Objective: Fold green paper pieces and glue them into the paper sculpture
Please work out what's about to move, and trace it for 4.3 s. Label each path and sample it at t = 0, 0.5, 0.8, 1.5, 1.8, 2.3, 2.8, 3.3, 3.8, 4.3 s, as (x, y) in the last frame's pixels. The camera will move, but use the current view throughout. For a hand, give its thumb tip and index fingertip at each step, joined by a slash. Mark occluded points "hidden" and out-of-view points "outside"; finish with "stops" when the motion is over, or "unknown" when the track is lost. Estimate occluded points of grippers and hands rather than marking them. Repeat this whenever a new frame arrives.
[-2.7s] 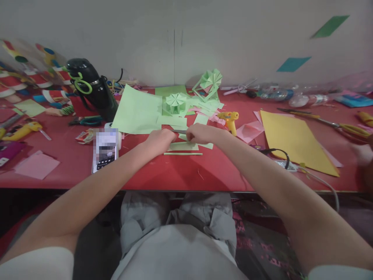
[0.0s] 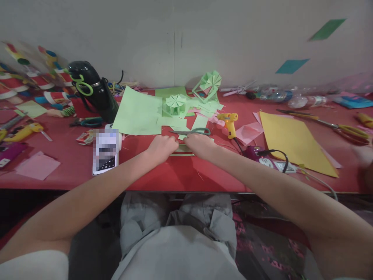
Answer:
folded light green paper strip: (182, 148) (182, 148) (182, 148) (181, 147) (181, 148) (182, 148) (182, 147) (181, 138) (182, 132) (182, 130)
left hand: (166, 147)/(170, 149) (166, 147)/(168, 151) (166, 146)/(170, 148) (165, 144)/(170, 146) (166, 144)/(170, 146) (166, 144)/(171, 145) (166, 143)/(172, 143) (171, 141)/(176, 138) (174, 132)/(174, 130) (173, 131)/(173, 129)
right hand: (194, 143)/(188, 145) (192, 144)/(188, 145) (192, 144)/(188, 145) (195, 142)/(190, 144) (195, 146)/(190, 148) (195, 143)/(192, 146) (195, 145)/(191, 146) (191, 134)/(191, 135) (193, 129)/(195, 127) (192, 127)/(192, 126)

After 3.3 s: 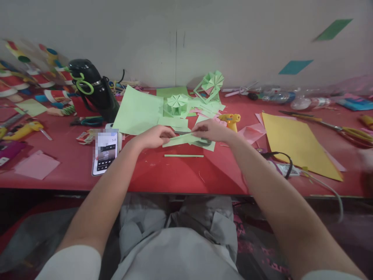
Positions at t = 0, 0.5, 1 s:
folded light green paper strip: (182, 139) (184, 133) (184, 131)
left hand: (172, 142)/(177, 139) (176, 133)/(175, 130) (175, 132)/(174, 129)
right hand: (192, 135)/(193, 136) (195, 130)/(196, 128) (193, 128)/(194, 126)

